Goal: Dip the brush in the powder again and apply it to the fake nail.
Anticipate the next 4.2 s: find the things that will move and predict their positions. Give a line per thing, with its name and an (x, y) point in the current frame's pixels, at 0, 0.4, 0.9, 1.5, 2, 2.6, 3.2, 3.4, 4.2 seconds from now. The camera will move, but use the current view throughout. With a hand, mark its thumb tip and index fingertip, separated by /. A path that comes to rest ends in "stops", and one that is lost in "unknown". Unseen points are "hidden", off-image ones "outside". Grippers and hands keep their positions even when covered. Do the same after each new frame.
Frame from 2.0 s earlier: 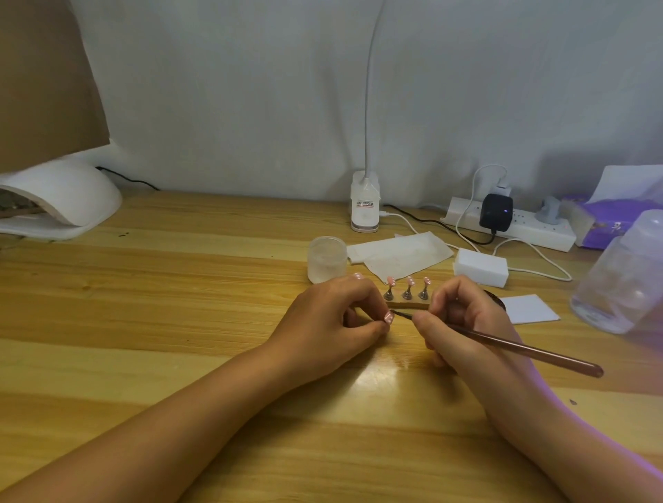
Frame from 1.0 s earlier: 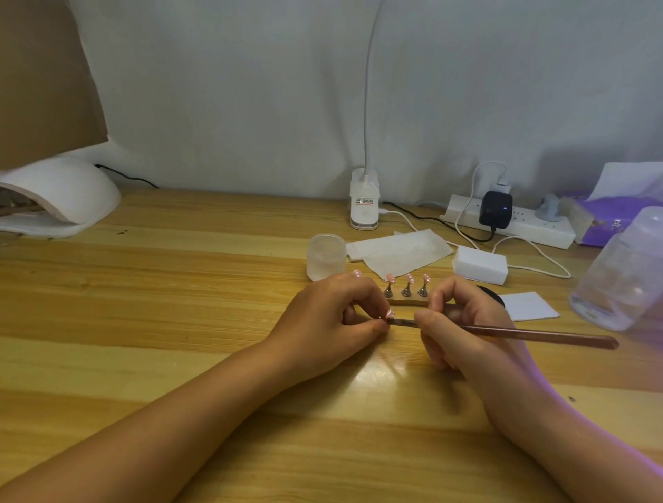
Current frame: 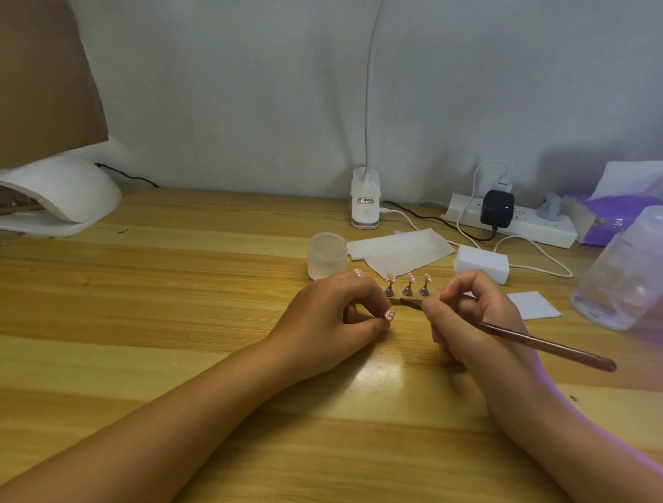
rose-gold nail brush: (508, 334) (499, 345) (499, 343) (501, 346) (506, 344) (498, 344) (497, 345) (501, 341) (509, 337)
right hand: (420, 298)/(436, 297) (404, 319)/(419, 309) (401, 321)/(419, 316) (406, 321)/(419, 307) (404, 323)/(419, 317) (407, 313)/(418, 304) (404, 315)/(414, 310) (412, 308)/(421, 302) (427, 287)/(436, 287)

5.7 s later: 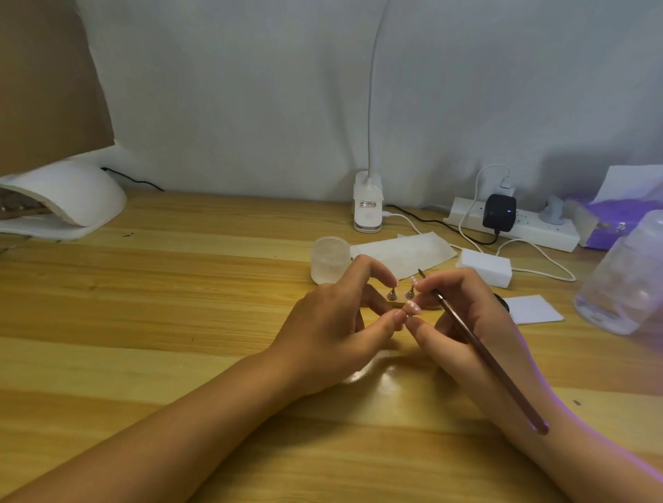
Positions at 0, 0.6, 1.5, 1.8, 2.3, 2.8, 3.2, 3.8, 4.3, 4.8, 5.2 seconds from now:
rose-gold nail brush: (483, 351) (487, 344) (460, 359) (444, 356) (440, 367) (442, 365) (443, 359) (525, 342) (511, 341) (512, 344) (521, 332)
wooden nail stand base: (397, 303) (394, 302) (413, 331) (414, 327) (414, 328) (398, 310) (408, 311) stops
pink fake nail on metal peg: (410, 309) (422, 305) (415, 316) (390, 290) stops
pink fake nail on metal peg: (362, 278) (362, 278) (362, 278) (362, 278) (397, 319) (403, 314) (401, 318) (397, 324) stops
left hand: (407, 315)/(395, 285) (369, 300)/(367, 281) (397, 341)/(393, 315) (401, 339)/(394, 315) (402, 334)/(392, 311) (380, 303)/(371, 285) (403, 337)/(400, 320) (394, 331)/(397, 327) stops
right hand: (405, 323)/(415, 290) (409, 318)/(432, 281) (401, 326)/(422, 290) (398, 336)/(413, 286) (393, 333)/(403, 290) (392, 328)/(417, 280) (394, 332)/(414, 289) (439, 274)/(443, 282) (415, 301)/(430, 315) (412, 322)/(425, 329) (441, 280)/(429, 302)

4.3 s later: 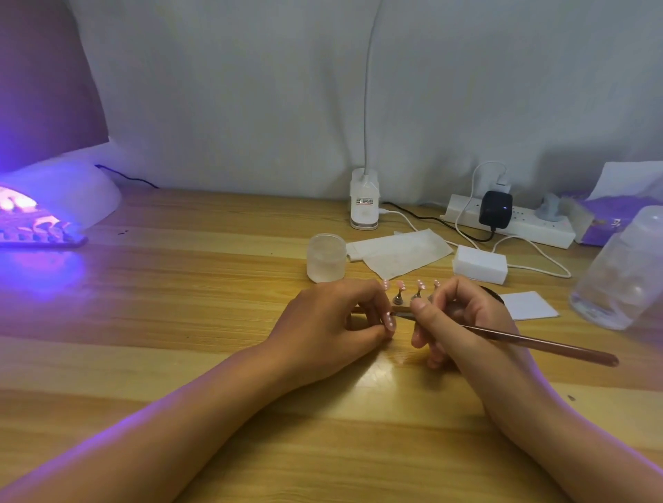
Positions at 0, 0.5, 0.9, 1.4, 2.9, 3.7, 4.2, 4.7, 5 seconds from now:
rose-gold nail brush: (506, 337) (507, 340) (516, 327) (506, 329) (520, 335) (508, 343) (509, 340) (507, 346) (519, 343)
pink fake nail on metal peg: (390, 322) (390, 321) (387, 320) (387, 323) (392, 312) (394, 307) (391, 306) (390, 306) (381, 292)
left hand: (390, 330)/(392, 325) (392, 331)/(395, 325) (389, 330)/(390, 325) (387, 330)/(392, 328) (391, 321)/(392, 316) (389, 319)/(391, 314) (387, 316)/(392, 314) (385, 316)/(392, 312) (378, 302)/(388, 299)
right hand: (410, 298)/(425, 312) (407, 318)/(420, 326) (436, 276)/(424, 298) (415, 297)/(420, 298) (423, 300)/(437, 307) (408, 307)/(422, 311) (410, 300)/(424, 308) (406, 310)/(420, 315) (417, 304)/(431, 311)

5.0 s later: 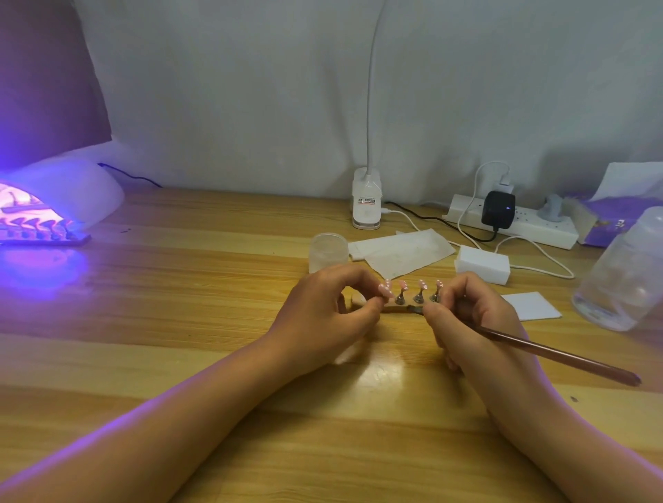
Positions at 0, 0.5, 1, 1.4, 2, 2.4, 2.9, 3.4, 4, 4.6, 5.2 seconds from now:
rose-gold nail brush: (522, 343) (523, 342) (521, 343) (508, 348) (454, 350) (456, 353) (449, 358) (441, 357) (441, 357) (435, 355) (434, 350)
small frosted jar: (329, 253) (329, 253) (329, 253) (329, 253) (329, 253) (329, 253) (329, 253) (329, 253) (329, 253) (330, 260) (351, 278)
wooden nail stand base: (401, 306) (401, 306) (401, 306) (400, 309) (406, 315) (399, 311) (396, 304) (397, 297) (398, 291) stops
pink fake nail on metal peg: (383, 291) (365, 281) (368, 288) (368, 267) stops
pink fake nail on metal peg: (402, 291) (402, 291) (402, 291) (402, 291) (413, 307) (410, 313) (406, 325) (408, 322) (409, 324) (404, 324) (403, 322)
left hand: (380, 302)/(390, 299) (366, 287)/(371, 285) (369, 293)/(375, 290) (375, 306)/(381, 276) (380, 314)/(389, 286) (377, 307)/(374, 274) (376, 297)/(361, 259) (379, 305)/(367, 254) (394, 323)/(393, 309) (352, 279)/(305, 232) (371, 300)/(340, 260)
right hand: (419, 304)/(433, 311) (418, 306)/(432, 313) (416, 305)/(429, 313) (430, 285)/(439, 288) (409, 315)/(416, 290) (404, 317)/(415, 287) (404, 329)/(407, 297) (398, 336)/(406, 294) (406, 330)/(407, 292) (399, 336)/(400, 291) (402, 328)/(408, 287)

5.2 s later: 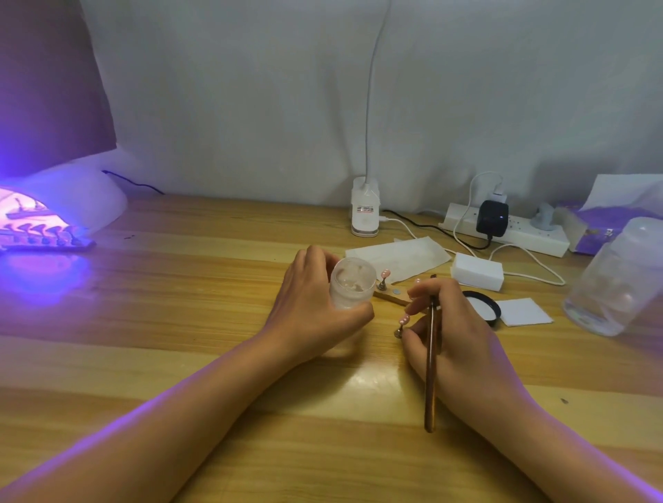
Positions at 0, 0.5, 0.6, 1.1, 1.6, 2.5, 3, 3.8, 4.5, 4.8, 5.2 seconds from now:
rose-gold nail brush: (431, 354) (489, 376) (469, 364) (437, 331) (432, 329) (462, 322) (434, 325) (431, 321) (440, 337) (476, 333) (495, 335)
small frosted jar: (352, 283) (365, 290) (366, 291) (374, 303) (374, 304) (331, 275) (330, 269) stops
pink fake nail on metal peg: (402, 325) (402, 325) (402, 325) (402, 325) (402, 325) (402, 325) (402, 325) (386, 314) (388, 316) (390, 315) (385, 316)
left hand: (370, 305)/(341, 266) (379, 315)/(357, 269) (379, 318)/(359, 272) (389, 328)/(365, 280) (394, 329)/(367, 280) (351, 283)/(311, 256) (368, 291)/(356, 264) (388, 322)/(388, 317) (389, 324)/(387, 319) (391, 324)/(393, 318) (385, 326)/(388, 321)
right hand: (400, 333)/(406, 293) (428, 319)/(429, 302) (414, 321)/(395, 304) (396, 323)/(400, 315) (392, 328)/(397, 320) (436, 301)/(424, 279) (394, 332)/(409, 289) (393, 340)/(415, 289) (395, 319)/(416, 296) (430, 287)/(427, 277) (416, 301)/(426, 307)

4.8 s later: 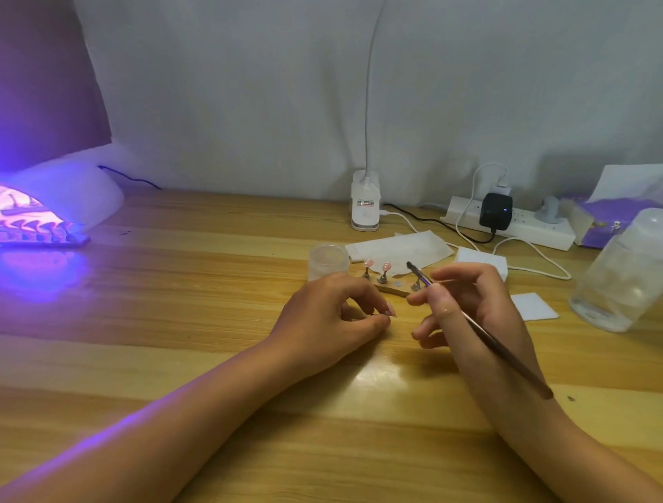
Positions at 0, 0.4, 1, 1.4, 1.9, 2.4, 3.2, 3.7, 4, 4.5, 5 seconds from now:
rose-gold nail brush: (479, 330) (499, 332) (488, 337) (495, 337) (486, 337) (487, 336) (494, 333) (514, 330) (505, 321) (495, 325) (494, 326)
right hand: (431, 283)/(428, 272) (417, 297)/(427, 303) (405, 303)/(416, 313) (407, 312)/(419, 320) (404, 305)/(415, 315) (407, 299)/(416, 309) (415, 298)/(423, 308) (423, 301)/(434, 311) (429, 285)/(442, 313) (418, 296)/(430, 316) (416, 294)/(431, 314)

